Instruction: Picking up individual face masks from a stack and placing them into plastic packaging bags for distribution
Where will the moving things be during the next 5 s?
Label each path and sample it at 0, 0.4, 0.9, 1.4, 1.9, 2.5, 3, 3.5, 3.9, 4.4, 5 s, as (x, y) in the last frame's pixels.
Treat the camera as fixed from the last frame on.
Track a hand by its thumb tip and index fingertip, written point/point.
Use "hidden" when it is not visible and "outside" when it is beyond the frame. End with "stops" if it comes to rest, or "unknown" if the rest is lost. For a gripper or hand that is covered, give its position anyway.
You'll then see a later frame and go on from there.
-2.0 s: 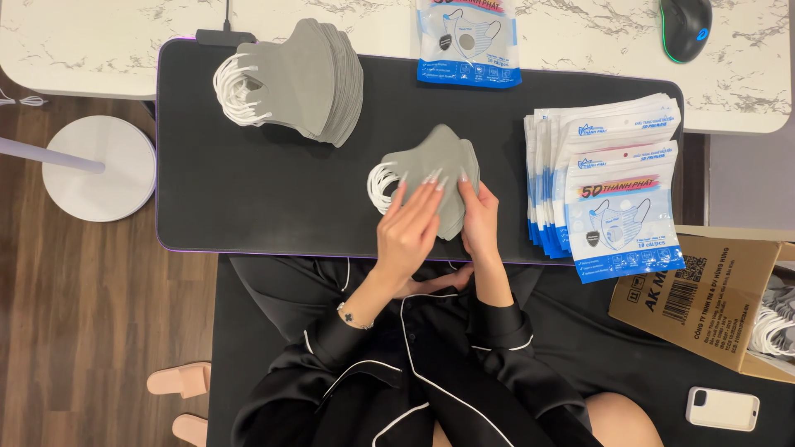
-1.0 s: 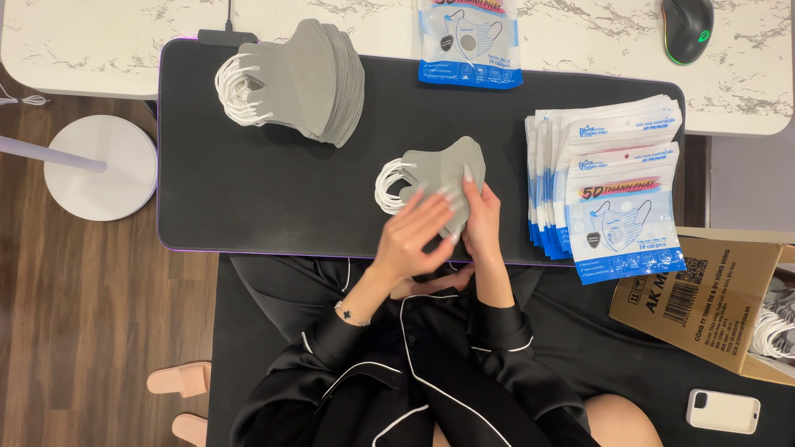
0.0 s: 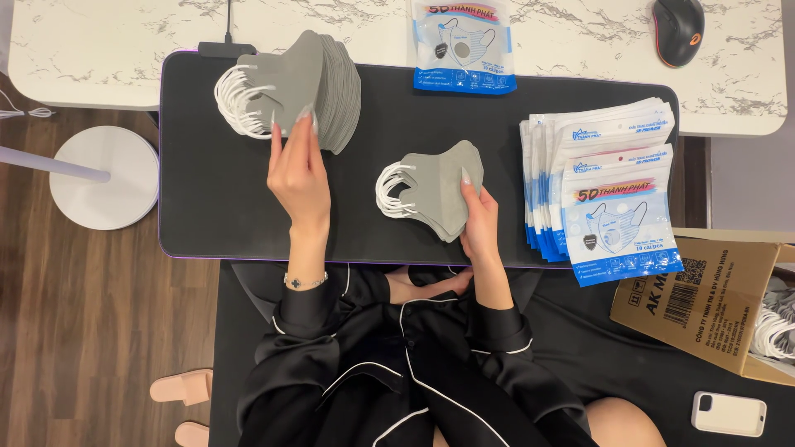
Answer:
small bundle of gray face masks: (441, 187) (443, 188) (446, 192) (440, 185) (433, 204) (455, 193) (454, 182) (449, 182) (452, 184) (458, 189) (458, 189)
blue and white plastic mask bag: (619, 215) (619, 215) (619, 215) (619, 215) (619, 215) (619, 215) (619, 211) (623, 156) (471, 219) (422, 239) (395, 207)
gray face mask: (283, 84) (396, 135) (434, 177) (437, 183) hidden hidden hidden hidden hidden hidden hidden
left hand: (310, 128)/(310, 117) (401, 172)/(400, 167) (449, 214)/(453, 205) (465, 230)/(458, 217) (415, 201)/(395, 148) (480, 155)/(470, 123) (569, 187)/(581, 149) (549, 177)/(556, 131) (396, 187)/(411, 164) (381, 191)/(399, 180) (420, 213)/(402, 231)
right hand: (464, 174)/(455, 176) (463, 173)/(453, 174) (467, 177)/(450, 182) (458, 179)/(450, 186) (451, 189)/(444, 188) (467, 183)/(469, 178) (493, 183)/(503, 170) (505, 186)/(522, 170) (491, 179)/(506, 159) (480, 216)/(469, 189) (477, 275)/(442, 224)

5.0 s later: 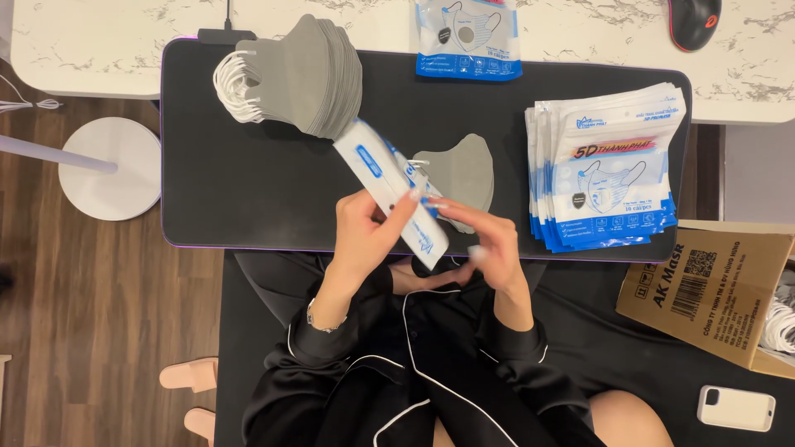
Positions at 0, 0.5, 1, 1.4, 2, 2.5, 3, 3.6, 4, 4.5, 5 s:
small bundle of gray face masks: (455, 178) (455, 178) (455, 178) (454, 177) (431, 181) (427, 174) (434, 173) (432, 186) (472, 201) (469, 204) hidden
blue and white plastic mask bag: (391, 192) (386, 192) (368, 159) (370, 170) (375, 167) (391, 156) (391, 167) (387, 162) (401, 156) (444, 151) (437, 180)
left hand: (418, 200)/(400, 218) (433, 229)/(406, 244) (358, 204)/(344, 157) (357, 203)/(352, 159) (366, 202)/(359, 160) (388, 188)/(383, 147) (386, 197)/(377, 165) (375, 190)/(373, 155) (399, 189)/(403, 144) (447, 214)/(447, 159) (461, 232)/(457, 174)
right hand: (474, 262)/(440, 211) (426, 238)/(423, 227) (453, 203)/(456, 184) (456, 189)/(498, 176) (426, 207)/(444, 172) (434, 197)/(441, 174) (461, 201)/(458, 160) (424, 210)/(455, 179) (464, 233)/(495, 203) (443, 219)/(476, 179) (455, 222)/(454, 215)

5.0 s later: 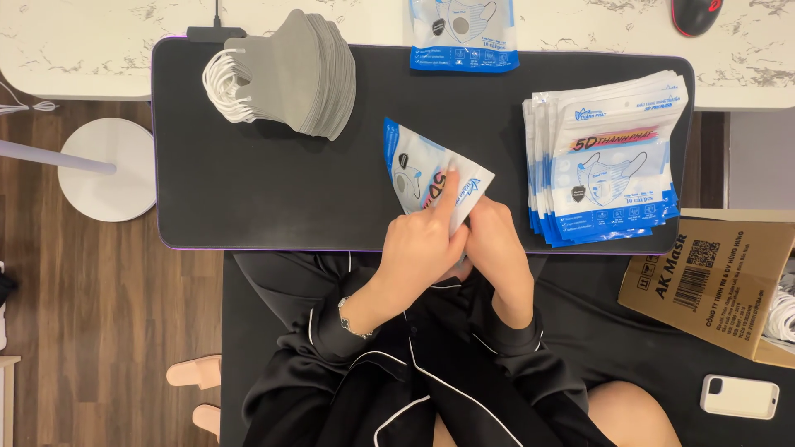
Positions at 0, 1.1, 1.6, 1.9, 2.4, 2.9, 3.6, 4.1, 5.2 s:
blue and white plastic mask bag: (432, 176) (426, 193) (445, 187) (436, 222) (445, 217) (447, 213) (425, 152) (458, 26) (465, 12)
left hand: (458, 229)/(453, 170) (437, 196)/(420, 134) (408, 160)/(366, 115) (426, 200)/(422, 184) (431, 208)/(425, 205) (427, 200)/(422, 204) (359, 111)/(379, 107) (404, 108)/(377, 79) (433, 20)/(402, 3)
right hand: (453, 218)/(452, 211) (482, 209)/(484, 183) (473, 217)/(473, 182) (471, 214)/(472, 184) (475, 205)/(480, 195) (473, 200)/(482, 192) (468, 173)/(472, 165) (485, 23)/(487, 44) (489, 7)/(503, 7)

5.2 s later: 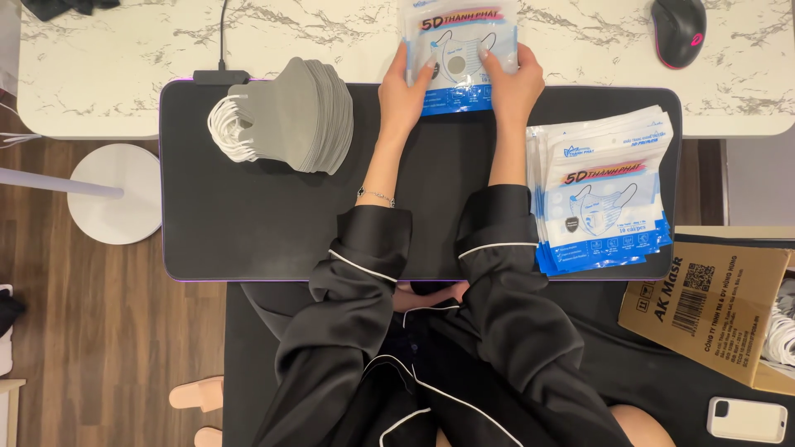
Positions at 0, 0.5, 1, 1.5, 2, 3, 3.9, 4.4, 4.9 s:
blue and white plastic mask bag: (461, 52) (455, 70) stops
gray face mask: (278, 115) (278, 115) (278, 115) (278, 115) (281, 118) (392, 185) (430, 205) stops
gray face mask: hidden hidden hidden hidden hidden (283, 124) (283, 124) (291, 122) (359, 159)
left hand: (431, 61)/(401, 44) (432, 78)/(398, 47) (438, 248)/(430, 224) (366, 208)/(346, 190) (311, 155)/(303, 142) (397, 227)/(403, 223) (318, 160)/(304, 139) (312, 157)/(305, 152) (382, 205)/(383, 197)
right hand: (484, 49)/(497, 46) (486, 50)/(526, 34) (552, 219)/(595, 198) (540, 217)/(573, 199) (462, 213)/(488, 188) (469, 206)/(444, 179) (453, 194)/(449, 185) (452, 193)/(448, 185) (461, 192)/(453, 181)

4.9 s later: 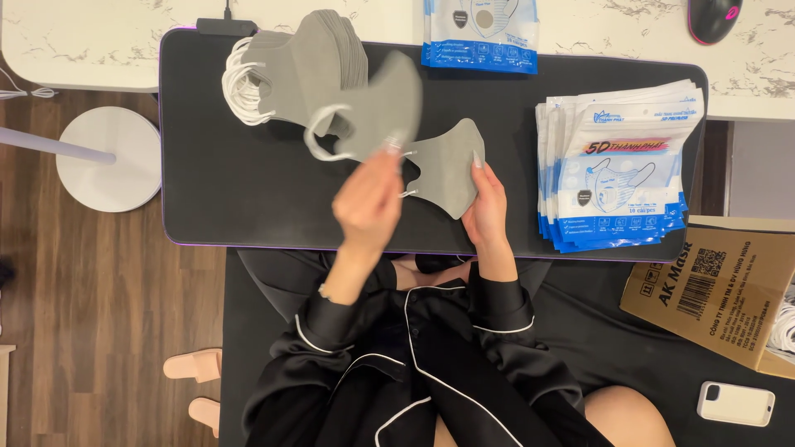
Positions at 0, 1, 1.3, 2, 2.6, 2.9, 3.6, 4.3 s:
gray face mask: (376, 114) (446, 163) (444, 168) (442, 169) hidden hidden hidden hidden
gray face mask: (296, 68) (296, 68) (296, 68) (320, 89) (433, 166) stops
left hand: (396, 168)/(399, 158) (472, 216)/(473, 197) (371, 124)/(334, 97) (337, 133)/(336, 121) (443, 197)/(451, 184) (469, 203)/(462, 191) (337, 116)/(315, 90) (324, 118)/(317, 105)

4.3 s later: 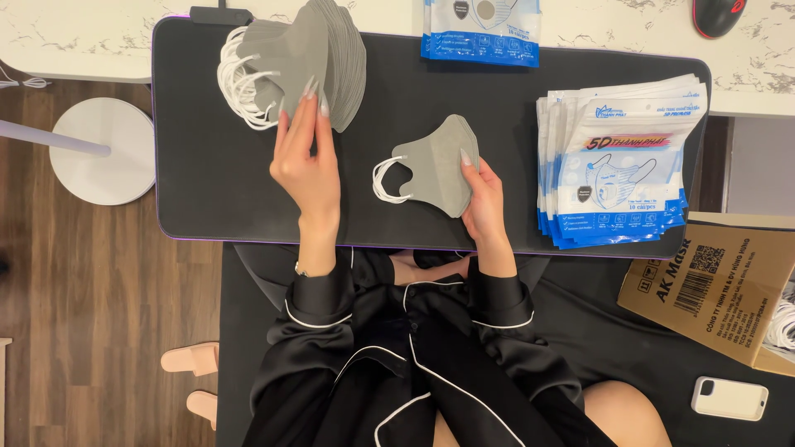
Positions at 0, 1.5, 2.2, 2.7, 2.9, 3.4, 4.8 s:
gray face mask: (293, 67) (438, 159) (439, 163) (438, 163) (438, 163) (440, 164) hidden
gray face mask: hidden (294, 65) (294, 65) (300, 67) (303, 69) (373, 109) (441, 160)
left hand: (322, 111)/(315, 97) (459, 200)/(461, 188) (325, 116)/(315, 93) (327, 117)/(323, 102) (325, 112)/(318, 98) (391, 155)/(393, 144) (326, 113)/(298, 88)

